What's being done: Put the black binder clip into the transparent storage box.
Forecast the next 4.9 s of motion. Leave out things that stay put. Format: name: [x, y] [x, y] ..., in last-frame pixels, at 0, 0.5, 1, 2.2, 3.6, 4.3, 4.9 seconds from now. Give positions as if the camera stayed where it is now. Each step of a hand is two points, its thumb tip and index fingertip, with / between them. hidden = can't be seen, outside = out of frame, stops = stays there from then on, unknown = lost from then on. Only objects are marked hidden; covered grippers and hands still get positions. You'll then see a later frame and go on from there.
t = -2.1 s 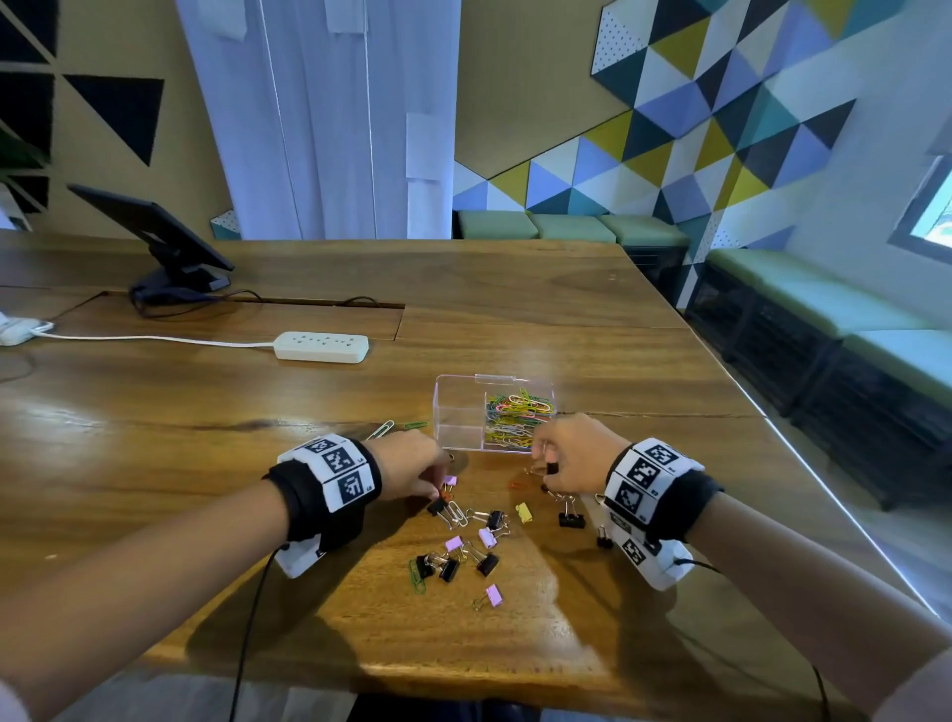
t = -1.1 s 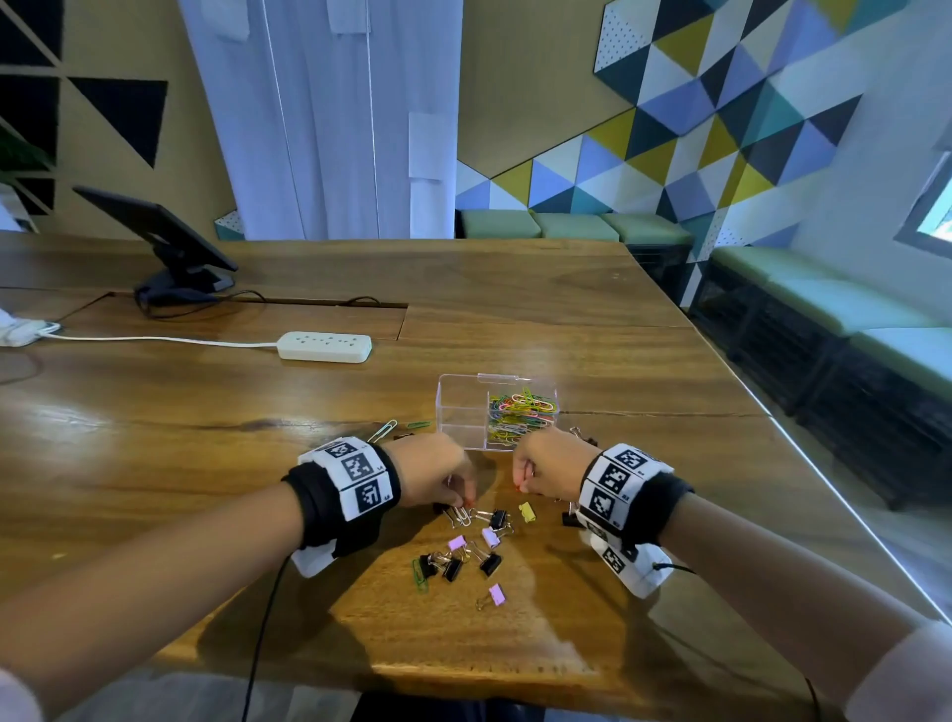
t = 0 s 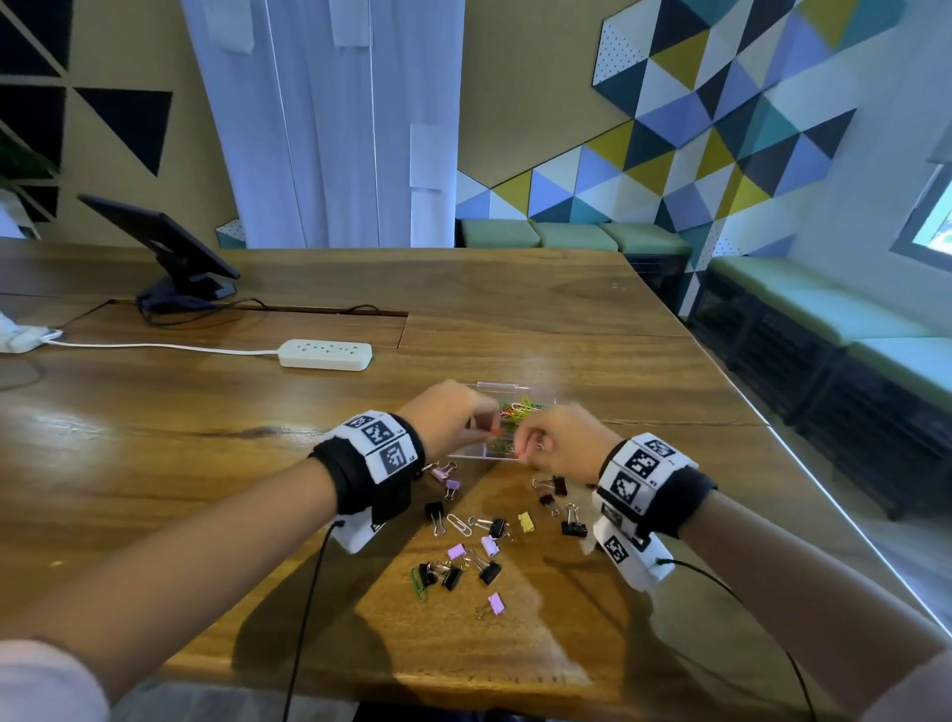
white paper clip: [458, 525] [458, 525] [463, 527] [424, 593] hidden hidden hidden
yellow paper clip: hidden hidden hidden [426, 463] [416, 463] [422, 476] [436, 503]
left hand: [494, 433]/[493, 433] [527, 400]/[527, 398] [468, 519]/[477, 505] [423, 592]/[440, 579] [381, 431]/[387, 418] [390, 440]/[385, 438] [390, 442]/[386, 438]
right hand: [522, 453]/[517, 455] [553, 404]/[538, 405] [523, 522]/[511, 493] [498, 481]/[483, 476] [432, 487]/[424, 465] [423, 484]/[433, 464] [447, 496]/[446, 496]

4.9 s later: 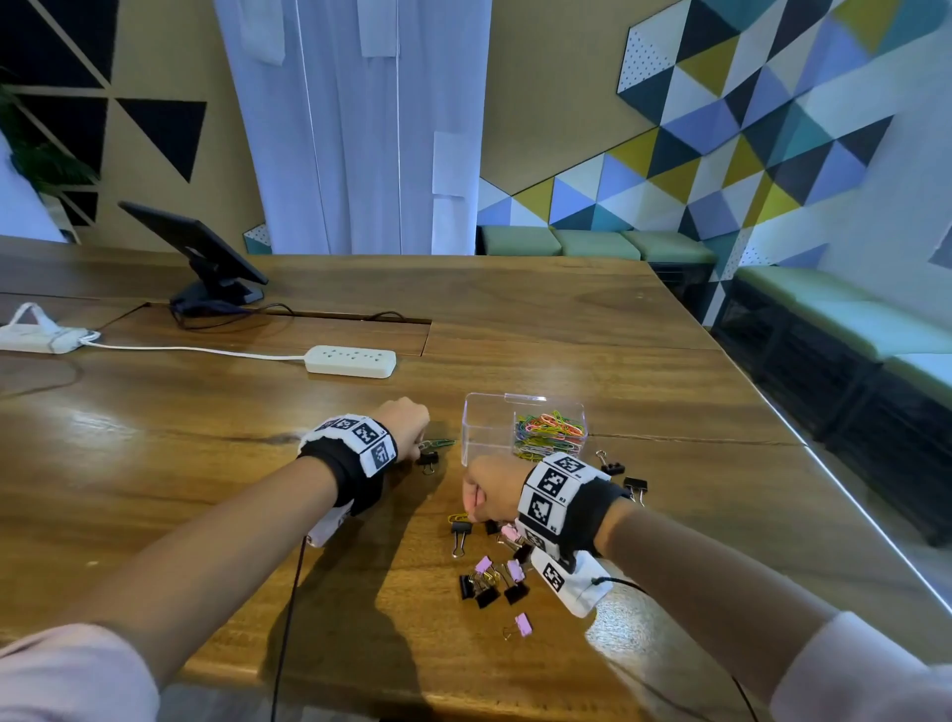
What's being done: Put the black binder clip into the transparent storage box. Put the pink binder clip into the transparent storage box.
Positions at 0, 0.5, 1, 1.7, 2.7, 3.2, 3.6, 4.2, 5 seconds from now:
yellow paper clip: [461, 517] [463, 524] [507, 458] [546, 422] hidden hidden hidden hidden hidden
left hand: [414, 451]/[410, 448] [438, 436]/[442, 439] [436, 446]/[437, 445] [442, 429]/[439, 429] [550, 416]/[555, 404] [546, 422]/[564, 400] [521, 430]/[543, 408] [473, 566]/[486, 513] [462, 546]/[467, 535]
right hand: [472, 509]/[470, 509] [475, 516]/[472, 512] [505, 457]/[504, 454] [559, 413]/[546, 416] [565, 445]/[557, 392] [566, 444]/[566, 390] [580, 451]/[577, 404] [666, 528]/[650, 496] [620, 562]/[603, 538]

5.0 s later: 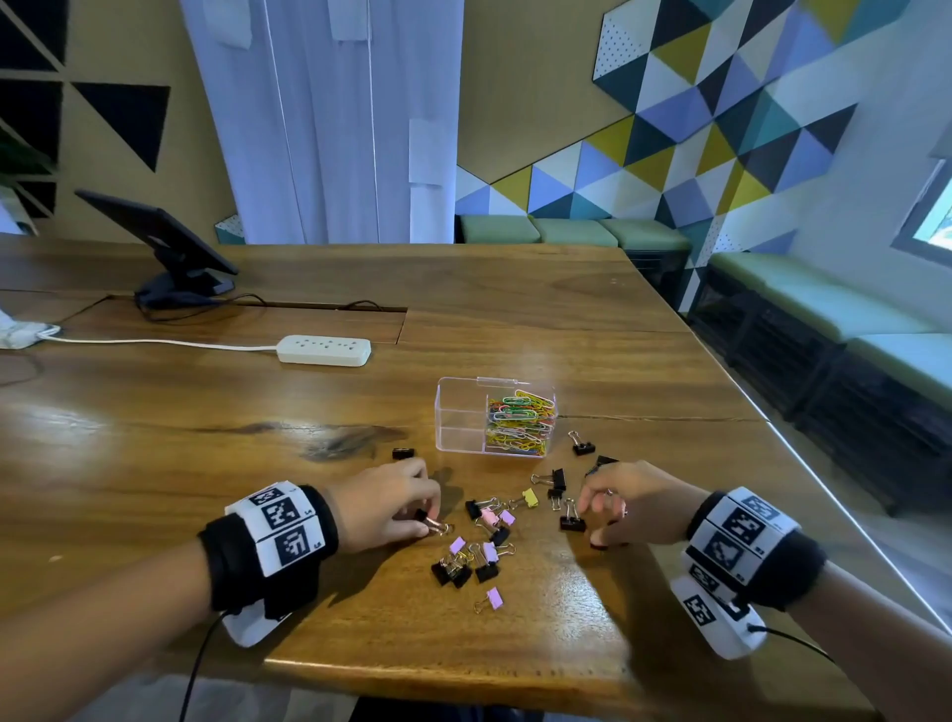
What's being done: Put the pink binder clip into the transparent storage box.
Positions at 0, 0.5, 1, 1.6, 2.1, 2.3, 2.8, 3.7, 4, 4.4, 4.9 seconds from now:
black binder clip: [421, 517] [449, 522] [447, 534] hidden hidden hidden hidden hidden hidden hidden hidden
black binder clip: [461, 576] [461, 576] [461, 576] [467, 587] [450, 547] hidden hidden hidden hidden hidden hidden
black binder clip: [571, 524] [572, 525] [581, 524] [589, 525] [581, 496] [580, 492] [578, 488] [459, 395] [455, 433] stops
left hand: [435, 526]/[440, 516] [465, 536]/[462, 520] [467, 546]/[474, 531] [465, 579]/[478, 552] [461, 550]/[469, 544] [463, 542]/[473, 545] [462, 550]/[466, 546] [459, 557]/[472, 542] [461, 558]/[468, 548] [463, 560]/[498, 539] [464, 552]/[474, 545]
right hand: [589, 535]/[573, 513] [562, 531]/[555, 517] [598, 567]/[552, 499] [590, 534]/[570, 520] [574, 514]/[567, 502] [571, 504]/[564, 500] [561, 507]/[560, 498] [456, 402]/[451, 400] [467, 387]/[451, 394] [500, 518]/[480, 480] [496, 535]/[475, 496]

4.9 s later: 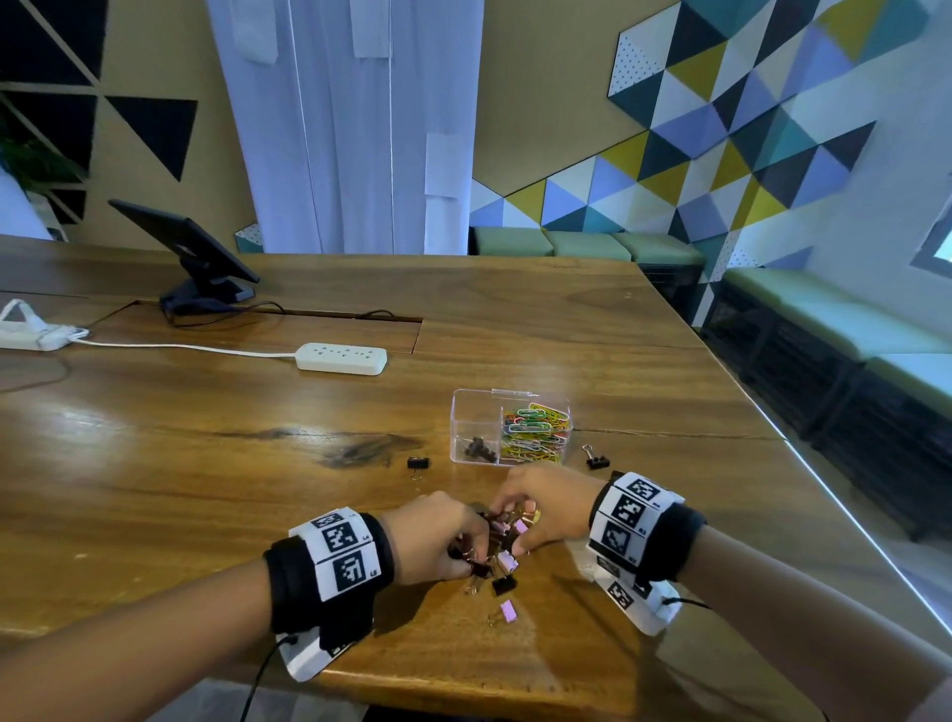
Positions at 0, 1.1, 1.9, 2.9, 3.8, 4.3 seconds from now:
yellow binder clip: [533, 515] hidden [556, 530] hidden hidden hidden
black binder clip: [504, 585] [504, 585] [504, 585] [463, 565] stops
salmon pink binder clip: [509, 530] [509, 530] [509, 530] [535, 546] [548, 562] [548, 562]
left hand: [477, 563]/[487, 556] [494, 400]/[489, 394] [505, 516]/[500, 480] [491, 550]/[489, 521] [479, 530]/[476, 520] [471, 506]/[466, 497]
right hand: [510, 547]/[489, 507] [524, 537]/[525, 531] [547, 552]/[519, 516] [544, 542]/[530, 526] [496, 408]/[492, 406] [495, 415]/[484, 417]

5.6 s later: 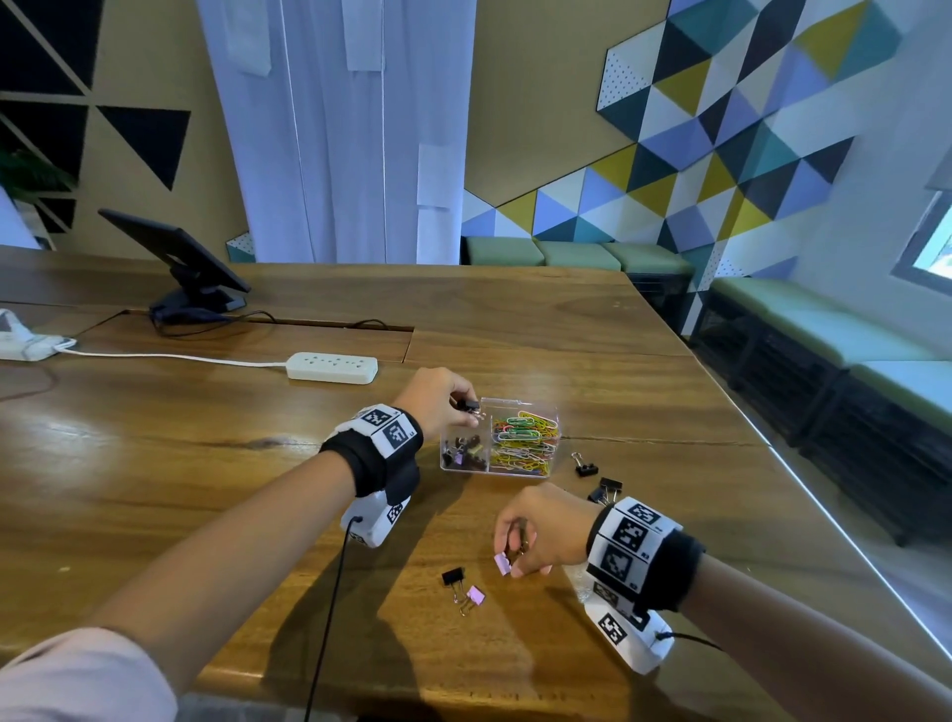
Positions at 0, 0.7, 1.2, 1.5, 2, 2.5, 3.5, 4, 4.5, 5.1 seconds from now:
black binder clip: [407, 472] [407, 472] [411, 480] hidden hidden hidden [452, 430] hidden hidden hidden
black binder clip: [452, 576] [452, 576] [452, 576] [452, 576] [459, 580] [456, 563] [453, 433] hidden hidden hidden
black binder clip: [586, 470] [586, 470] [586, 470] [586, 470] [586, 470] [586, 470] [595, 494] [592, 487] [589, 480] [602, 454]
lilac binder clip: [503, 563] [508, 564] [511, 528] [476, 428] hidden hidden hidden hidden hidden hidden
salmon pink binder clip: hidden hidden [524, 508] [507, 485] [480, 450] [480, 450] hidden hidden hidden hidden
left hand: [479, 421]/[474, 410] [427, 421]/[434, 416] [418, 488]/[412, 475] [425, 494]/[419, 483] [468, 595]/[482, 569] [467, 579]/[467, 564] [466, 441]/[469, 430] [473, 417]/[473, 392] [538, 515]/[544, 488] [555, 516]/[574, 485]
right hand: [512, 572]/[495, 554] [522, 563]/[515, 560] [519, 528]/[515, 523] [487, 429]/[483, 427] [480, 404]/[470, 401] [561, 432]/[548, 429] [592, 507]/[585, 492] [583, 512]/[570, 482] [588, 496]/[577, 486] [603, 463]/[592, 460]

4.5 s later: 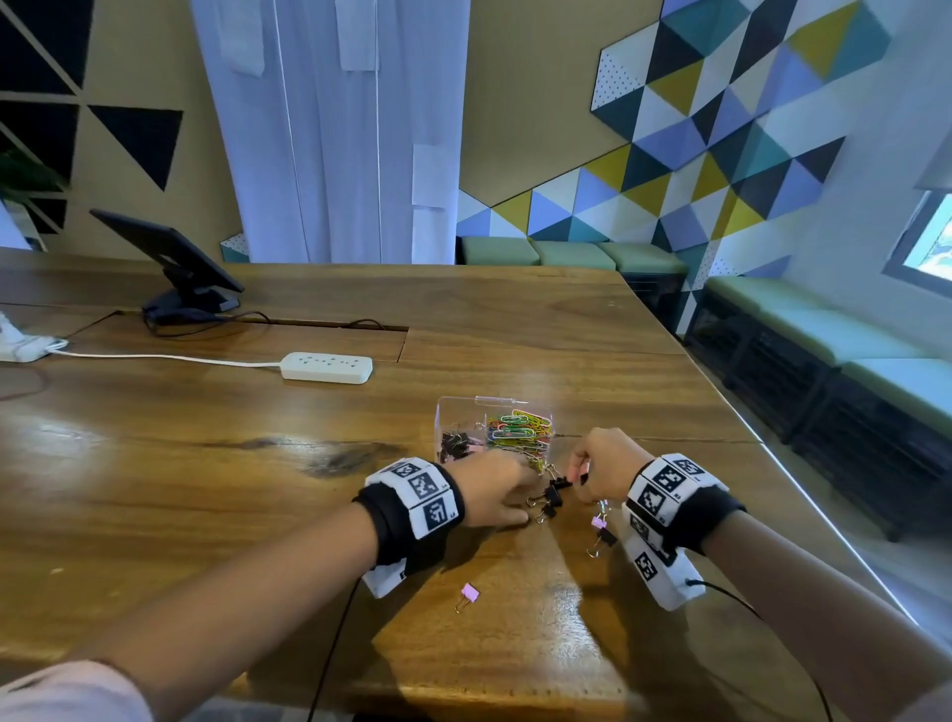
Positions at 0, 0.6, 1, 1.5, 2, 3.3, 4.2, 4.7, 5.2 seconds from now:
pink binder clip: [470, 592] [470, 592] [470, 592] [470, 592] [470, 592] [470, 592] [470, 592] [469, 509] [469, 434]
black binder clip: [583, 478] [596, 451] [586, 423] [487, 400] [473, 423] hidden hidden hidden hidden
black binder clip: [552, 499] [553, 501] [518, 516] [466, 509] [462, 509] [456, 403] [450, 419] [450, 419] hidden
black binder clip: [605, 537] [605, 537] [605, 537] [605, 537] [605, 537] [572, 533] [593, 536] [596, 540] [547, 495]
left hand: [532, 512]/[538, 486] [549, 513]/[569, 483] [513, 532]/[538, 504] [464, 522]/[475, 508] [462, 524]/[476, 506] [465, 416]/[472, 401] [504, 491]/[514, 468] [484, 594]/[484, 588] [480, 440]/[482, 442]
right hand: [582, 493]/[570, 484] [597, 461]/[585, 458] [585, 431]/[577, 430] [490, 404]/[475, 403] [475, 394]/[448, 399] [578, 539]/[581, 531] [600, 551]/[576, 524] [597, 552]/[579, 541] [542, 508]/[530, 502]

